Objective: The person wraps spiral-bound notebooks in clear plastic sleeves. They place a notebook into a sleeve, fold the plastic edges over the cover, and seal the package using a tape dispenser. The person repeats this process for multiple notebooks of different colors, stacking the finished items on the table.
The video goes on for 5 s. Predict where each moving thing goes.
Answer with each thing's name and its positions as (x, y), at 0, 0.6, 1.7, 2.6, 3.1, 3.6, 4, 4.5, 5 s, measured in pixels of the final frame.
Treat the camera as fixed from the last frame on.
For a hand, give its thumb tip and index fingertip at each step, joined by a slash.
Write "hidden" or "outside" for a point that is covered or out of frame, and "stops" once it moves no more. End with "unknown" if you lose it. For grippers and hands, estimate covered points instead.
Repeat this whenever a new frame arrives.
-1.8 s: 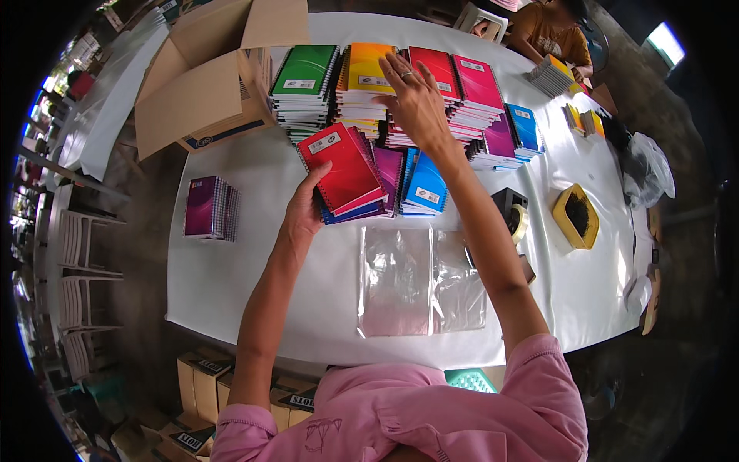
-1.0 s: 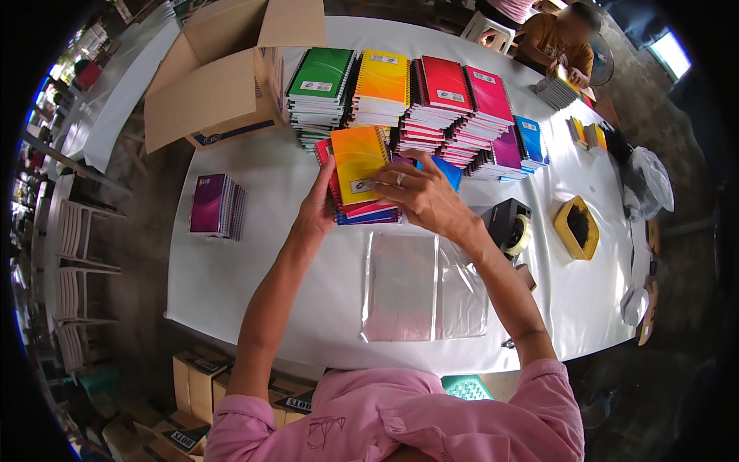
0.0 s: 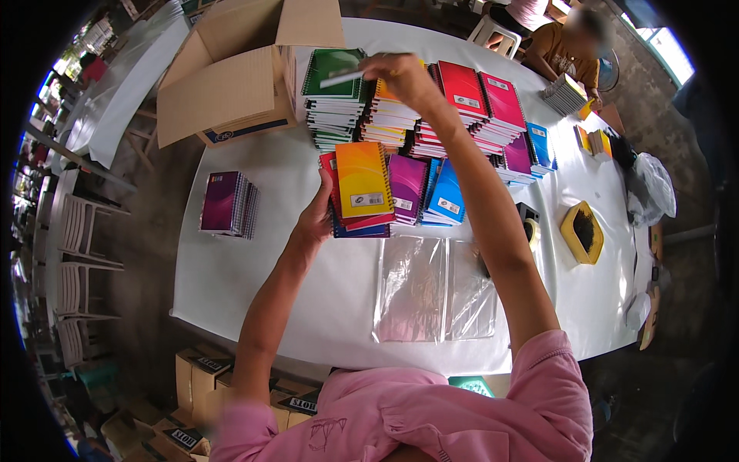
bundle of assorted spiral notebooks: (359, 191) (360, 199) (415, 186) (441, 216) (440, 221) (452, 265) (424, 299) (427, 304) (426, 305)
yellow spiral notebook: (364, 179) (347, 230) (409, 214) hidden hidden hidden hidden hidden hidden
green spiral notebook: (343, 69) (365, 182) (396, 160) (428, 177) (427, 183) (442, 230) hidden hidden hidden
yellow spiral notebook: (401, 77) (400, 79) (423, 170) (458, 179) (455, 180) (476, 220) hidden hidden hidden
red spiral notebook: (462, 89) (462, 89) (463, 93) (445, 219) (446, 223) (440, 266) hidden hidden hidden
blue spiral notebook: (539, 146) (539, 146) (539, 146) (540, 145) (562, 179) (468, 278) hidden hidden hidden
left hand: (324, 168)/(359, 165) (329, 197)/(352, 189) (387, 183)/(400, 179) (413, 205)/(432, 204) (415, 213)/(428, 209) (432, 277)/(437, 245) (418, 325)/(418, 281) (426, 332)/(412, 270) (412, 322)/(411, 282)
right hand: (368, 78)/(364, 71) (394, 106)/(383, 89) (471, 116)/(464, 105) (540, 146)/(559, 152) (571, 169)/(569, 159) (475, 292)/(472, 253) (420, 329)/(448, 287) (415, 332)/(447, 288) (419, 330)/(443, 291)

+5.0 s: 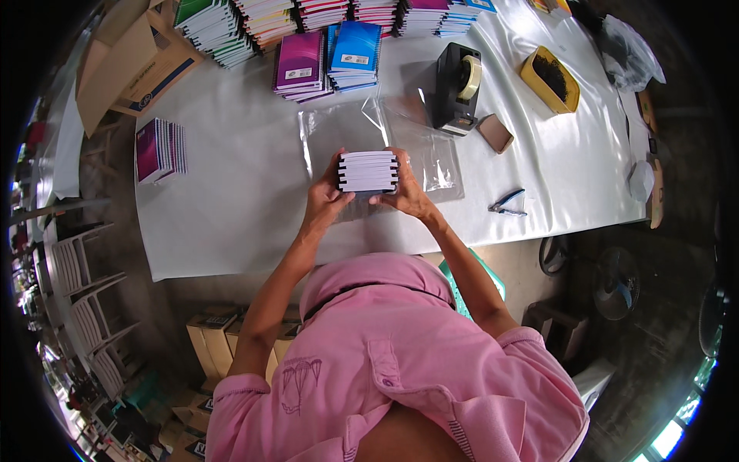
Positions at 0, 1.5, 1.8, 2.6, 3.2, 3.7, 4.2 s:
bundle of assorted spiral notebooks: (368, 173) (438, 129) (380, 146) stops
clear plastic wrapping sheet: (345, 156) (348, 160) (351, 163) (357, 163) (360, 164) (359, 156) (359, 155)
left hand: (355, 194)/(340, 151) (342, 216)/(357, 192) (327, 215)/(345, 190) (340, 188)/(336, 152) (398, 145)/(436, 131) (370, 140)/(361, 110) (382, 151)/(345, 128)
right hand: (368, 202)/(382, 152) (444, 131)/(437, 130) (387, 147)/(385, 141) (396, 156)/(406, 151) (421, 167)/(421, 162) (382, 191)/(379, 171) (396, 101)/(387, 91)

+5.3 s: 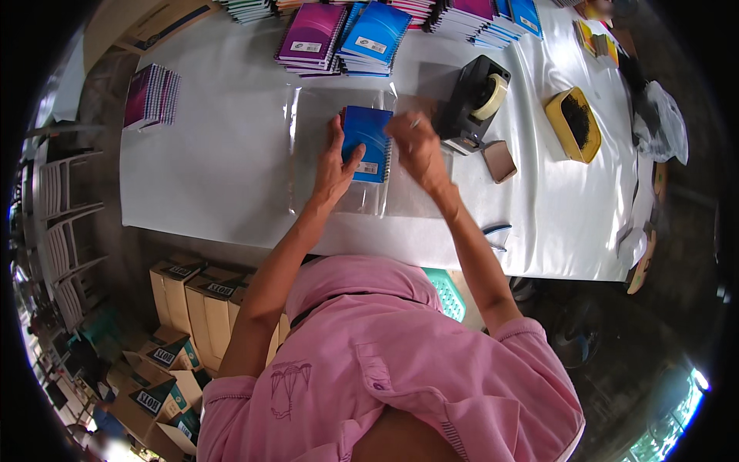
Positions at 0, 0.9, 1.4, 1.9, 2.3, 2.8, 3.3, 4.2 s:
left hand: (364, 145)/(337, 114) (348, 203)/(352, 168) (358, 120)/(387, 120) (359, 129)/(379, 134) (365, 133)/(384, 137) (371, 121)/(414, 121) (366, 126)/(419, 115) (361, 129)/(421, 110)
right hand: (396, 135)/(388, 126) (347, 155)/(355, 159) (353, 163)/(355, 160) (363, 177)/(363, 162) (368, 179)/(364, 163) (380, 171)/(377, 165) (490, 134)/(486, 133) (465, 167)/(464, 165)

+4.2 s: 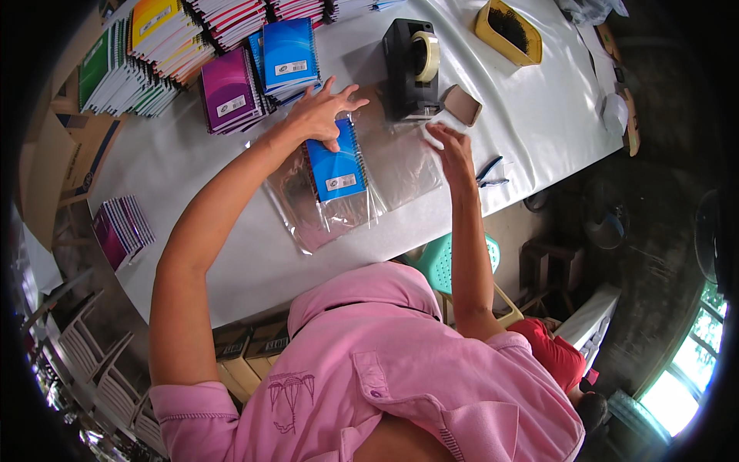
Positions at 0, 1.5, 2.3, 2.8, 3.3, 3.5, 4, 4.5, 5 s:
clear plastic wrapping sheet: (327, 181) (332, 164) stops
left hand: (323, 148)/(366, 100) (320, 186)/(299, 154) (297, 209)/(290, 185) (328, 200)/(316, 165) (316, 206)/(292, 176) (324, 205)/(320, 178) (327, 194)/(326, 168) (323, 198)/(321, 173) (328, 193)/(327, 167)
right hand: (434, 129)/(431, 128) (343, 186)/(361, 136) (387, 184)/(384, 150) (348, 210)/(350, 156) (357, 209)/(357, 157) (352, 212)/(350, 164) (346, 204)/(343, 165) (335, 221)/(336, 187) (349, 200)/(344, 168)

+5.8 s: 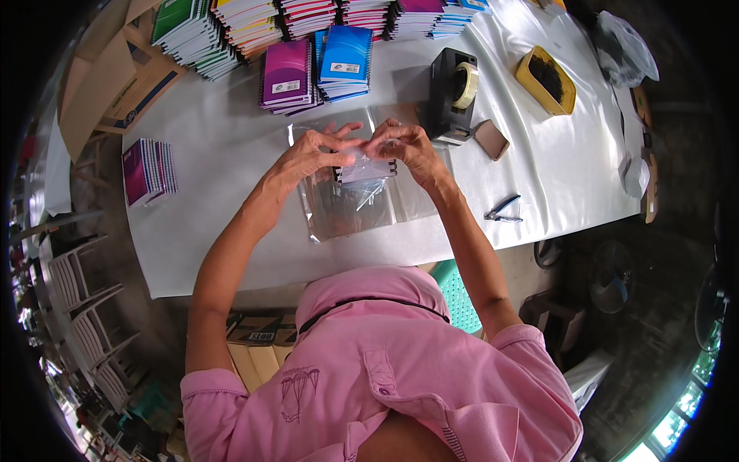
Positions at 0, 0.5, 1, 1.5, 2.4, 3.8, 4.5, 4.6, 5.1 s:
bundle of assorted spiral notebooks: (365, 165) (367, 167) (369, 168) (365, 169) (366, 160) (362, 156) (360, 151) (362, 150) (361, 156)
left hand: (351, 170)/(361, 140) (338, 190)/(368, 158) (338, 187)/(368, 159) (340, 186)/(369, 157) (342, 177)/(321, 117) (341, 183)/(341, 152) (345, 157)/(347, 131) (350, 151)/(347, 119) (339, 166)/(359, 137)
right hand: (373, 160)/(368, 147) (478, 128)/(479, 130) (467, 138)/(462, 138) (376, 173)/(375, 188) (386, 180)/(383, 145) (373, 185)/(372, 156) (368, 156)/(377, 134) (369, 150)/(377, 125) (374, 164)/(362, 144)

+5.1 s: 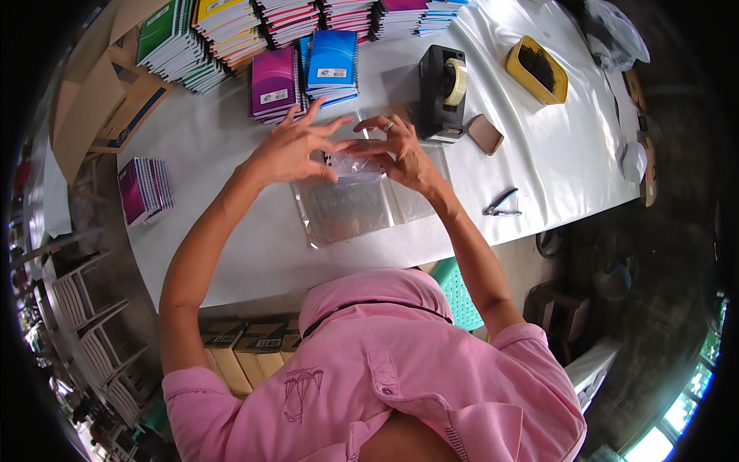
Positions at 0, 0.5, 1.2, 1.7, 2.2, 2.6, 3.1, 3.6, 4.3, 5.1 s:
bundle of assorted spiral notebooks: (353, 162) (359, 160) (352, 164) (349, 164) (358, 164) (353, 204) (162, 191) (135, 189) (116, 189) (116, 189)
clear plastic wrapping sheet: (353, 162) (359, 160) (352, 164) (349, 164) (358, 164) (353, 204) (162, 191) (135, 189) (116, 189) (116, 189)
purple spiral notebook: (402, 5) (402, 5) (402, 5) (402, 5) (402, 5) (402, 5) (402, 5) (402, 5) (402, 5) (290, 85)
left hand: (331, 173)/(349, 143) (328, 177)/(359, 157) (331, 177)/(357, 157) (332, 175)/(357, 153) (360, 165)/(368, 135) (336, 199)/(343, 170) (109, 226)/(120, 217) (135, 202)/(147, 189) (90, 248)/(79, 244) (285, 72)/(303, 70)
right hand: (367, 169)/(353, 149) (453, 117)/(455, 120) (416, 162)/(411, 171) (363, 180)/(356, 197) (361, 179)/(363, 192) (383, 184)/(371, 192) (173, 177)/(186, 162) (146, 165)/(163, 169) (395, 40)/(392, 23) (345, 50)/(367, 48)

